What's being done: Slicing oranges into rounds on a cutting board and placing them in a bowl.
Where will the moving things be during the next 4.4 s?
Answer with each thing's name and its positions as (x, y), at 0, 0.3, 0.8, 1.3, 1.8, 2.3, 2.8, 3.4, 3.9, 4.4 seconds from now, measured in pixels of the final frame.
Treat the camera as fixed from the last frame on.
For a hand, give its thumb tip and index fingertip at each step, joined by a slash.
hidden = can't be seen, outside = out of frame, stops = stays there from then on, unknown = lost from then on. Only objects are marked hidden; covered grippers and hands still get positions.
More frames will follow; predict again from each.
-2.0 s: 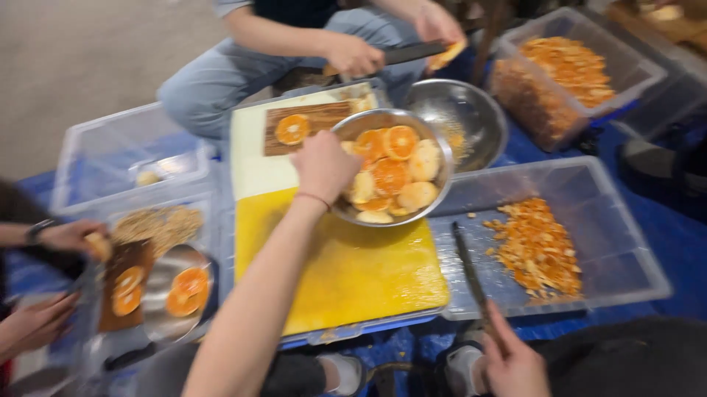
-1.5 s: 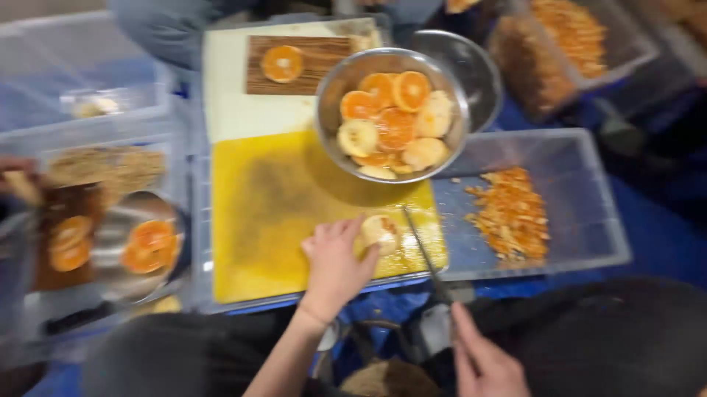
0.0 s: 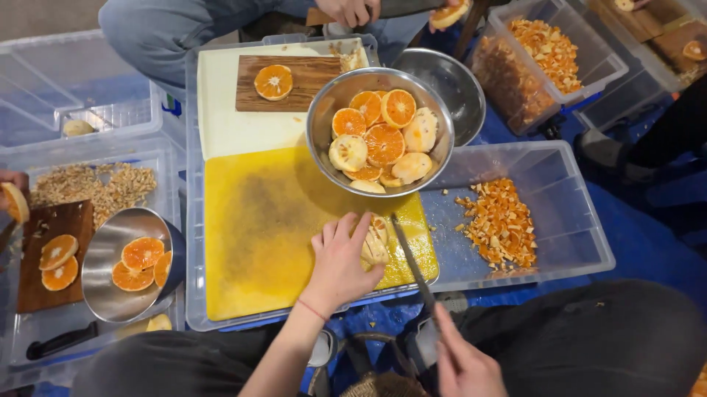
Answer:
kitchen knife with dark blade: (420, 280) (428, 280) (418, 279) (414, 281) (399, 259) (457, 273) (427, 279) (411, 267) (405, 269) (406, 278)
pale orange end piece: (374, 240) (376, 240) (376, 240) (374, 240) (377, 239) (390, 233) (385, 234) (381, 238) (386, 234) (392, 235)
left hand: (381, 264)/(368, 213) (388, 254)/(381, 223) (389, 251)/(372, 223) (389, 255)/(377, 219) (391, 253)/(369, 212) (406, 235)/(380, 229) (401, 251)/(376, 213) (393, 250)/(383, 226) (386, 250)/(378, 229) (382, 253)/(377, 233)
right hand: (442, 353)/(441, 310) (451, 354)/(451, 314) (455, 348)/(447, 310) (443, 356)/(438, 316) (414, 328)/(413, 281) (471, 344)/(474, 302) (452, 354)/(448, 310) (438, 343)/(431, 300) (430, 344)/(424, 304) (434, 353)/(428, 313)

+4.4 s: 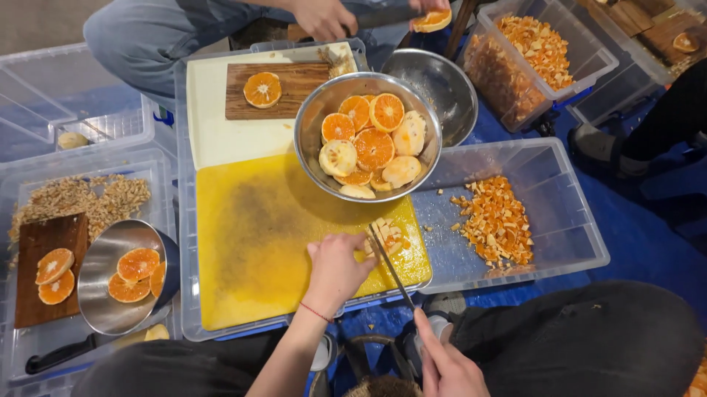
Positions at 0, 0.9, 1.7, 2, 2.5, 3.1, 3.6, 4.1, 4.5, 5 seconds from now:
kitchen knife with dark blade: (398, 282) (468, 249) (401, 287) (383, 270) (380, 272) (376, 283) (381, 280) (362, 270) (419, 282) (395, 266)
pale orange end piece: (383, 239) (476, 202) hidden hidden hidden hidden hidden hidden hidden hidden
pale orange end piece with seed holes: (338, 158) (345, 151) (359, 247) (356, 250) (354, 250) (359, 253) (360, 252) (358, 252) (379, 249) (372, 251)
left hand: (373, 259)/(367, 238) (343, 160)/(334, 153) (364, 263)/(347, 229) (361, 266)/(349, 240) (354, 265)/(343, 245) (344, 265)/(345, 266) (342, 261)/(345, 264) (341, 260)/(341, 268) (388, 262)/(372, 232) (382, 267)/(370, 236)
right hand: (428, 357)/(421, 317) (470, 309)/(478, 270) (434, 367)/(426, 330) (402, 333)/(396, 292) (403, 341)/(395, 302) (403, 357)/(396, 319) (406, 354)/(404, 319) (388, 344)/(382, 299) (443, 356)/(440, 315) (419, 342)/(412, 296)

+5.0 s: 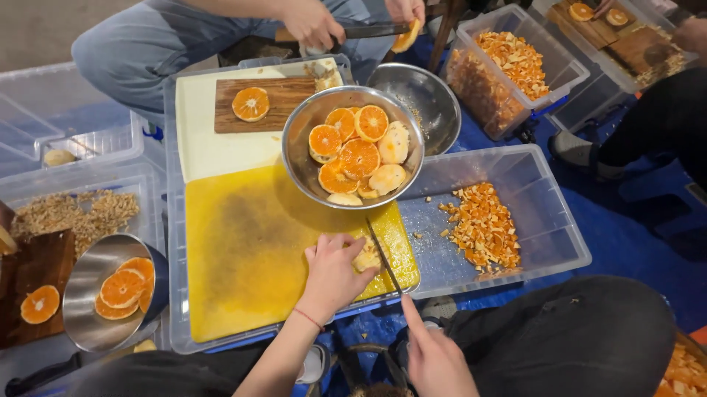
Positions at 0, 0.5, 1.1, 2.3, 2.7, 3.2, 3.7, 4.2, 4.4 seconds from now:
kitchen knife with dark blade: (390, 270) (381, 268) (372, 272) (449, 261) (454, 259) (419, 276) (383, 269) (385, 279) (371, 277)
round orange slice: (358, 158) (358, 158) (358, 158) (382, 156) (389, 153) (368, 261) (356, 261) stops
left hand: (377, 270)/(365, 241) (372, 268)/(364, 246) (360, 272)/(357, 258) (381, 153)/(355, 153) (381, 146)/(362, 154) (359, 252)/(333, 228) (369, 282)/(352, 242) (362, 284)/(347, 247) (358, 283)/(348, 251)
right hand: (414, 345)/(407, 299) (403, 335)/(396, 293) (400, 343)/(389, 297) (457, 315)/(459, 278) (462, 318)/(462, 279) (445, 348)/(443, 308) (408, 340)/(399, 299) (413, 356)/(406, 318) (397, 355)/(389, 312)

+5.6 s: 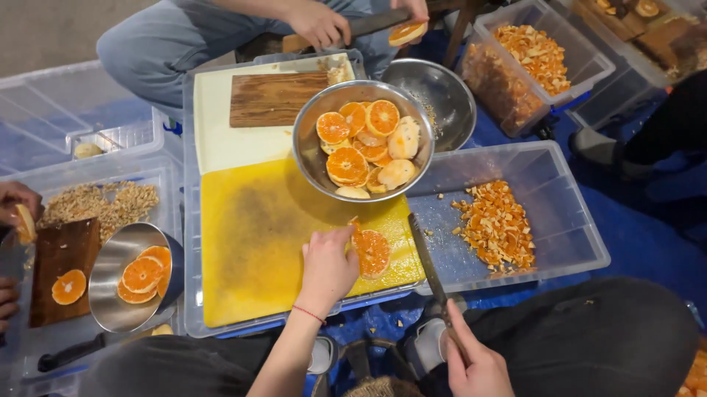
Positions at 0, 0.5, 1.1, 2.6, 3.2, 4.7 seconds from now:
kitchen knife with dark blade: (432, 276) (424, 278) (390, 280) (386, 270) (366, 253) (356, 276)
round orange slice: (370, 253) (369, 255) (352, 239) (347, 248) (349, 243) (350, 243)
left hand: (348, 254)/(354, 229) (381, 274)/(347, 231) (365, 257)/(334, 222) (359, 270)/(343, 228) (356, 262)/(344, 229) (328, 266)/(328, 249)
right hand: (449, 349)/(451, 308) (449, 348)/(447, 308) (415, 357)/(414, 312) (415, 339)/(406, 299) (389, 324)/(381, 280) (388, 352)/(379, 313)

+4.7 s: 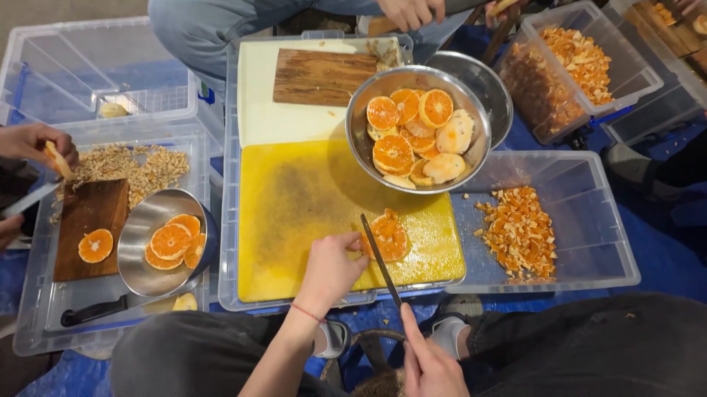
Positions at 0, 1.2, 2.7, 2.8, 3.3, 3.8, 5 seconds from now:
kitchen knife with dark blade: (384, 272) (480, 241) (438, 274) (428, 279) (421, 264) (408, 260) (442, 287)
round orange slice: (386, 238) (488, 220) hidden hidden hidden hidden hidden
round orange slice: (392, 153) (392, 153) (387, 228) (385, 234) (387, 239) (392, 234) (391, 234)
left hand: (361, 258)/(362, 241) (317, 232)/(300, 214) (396, 241)/(371, 210) (391, 255)/(375, 211) (385, 259)/(367, 216) (378, 256)/(366, 230) (387, 225)/(378, 194)
right hand: (410, 352)/(406, 312) (480, 299)/(488, 266) (464, 358)/(466, 320) (460, 363)/(453, 329) (442, 341)/(441, 302) (429, 342)/(427, 300) (469, 360)/(469, 317)

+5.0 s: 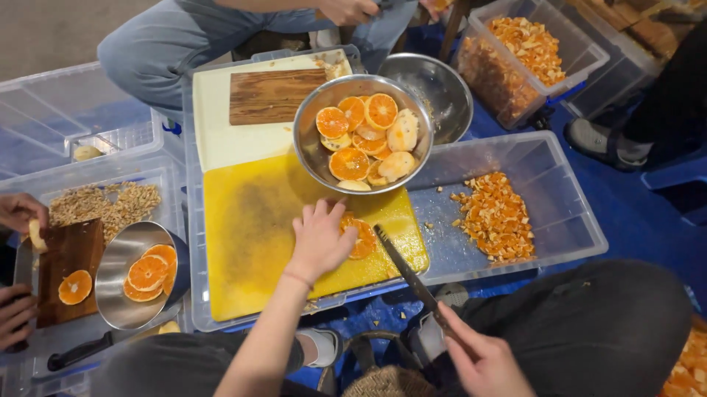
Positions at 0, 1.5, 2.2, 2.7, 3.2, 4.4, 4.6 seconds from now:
kitchen knife with dark blade: (415, 282) (411, 262) (415, 303) (408, 262) (414, 271) (392, 276) (389, 269)
round orange slice: (358, 238) (366, 239) (380, 238) stops
left hand: (353, 230)/(343, 201) (355, 255)/(348, 238) (386, 256)/(375, 218) (386, 254)/(376, 229) (388, 253)/(376, 228) (373, 271)/(353, 236) (369, 266)/(359, 241)
right hand: (449, 350)/(443, 307) (448, 323)/(435, 285) (436, 379)/(437, 342) (437, 332)/(429, 290) (445, 340)/(437, 306) (426, 351)/(417, 313) (423, 343)/(411, 301)

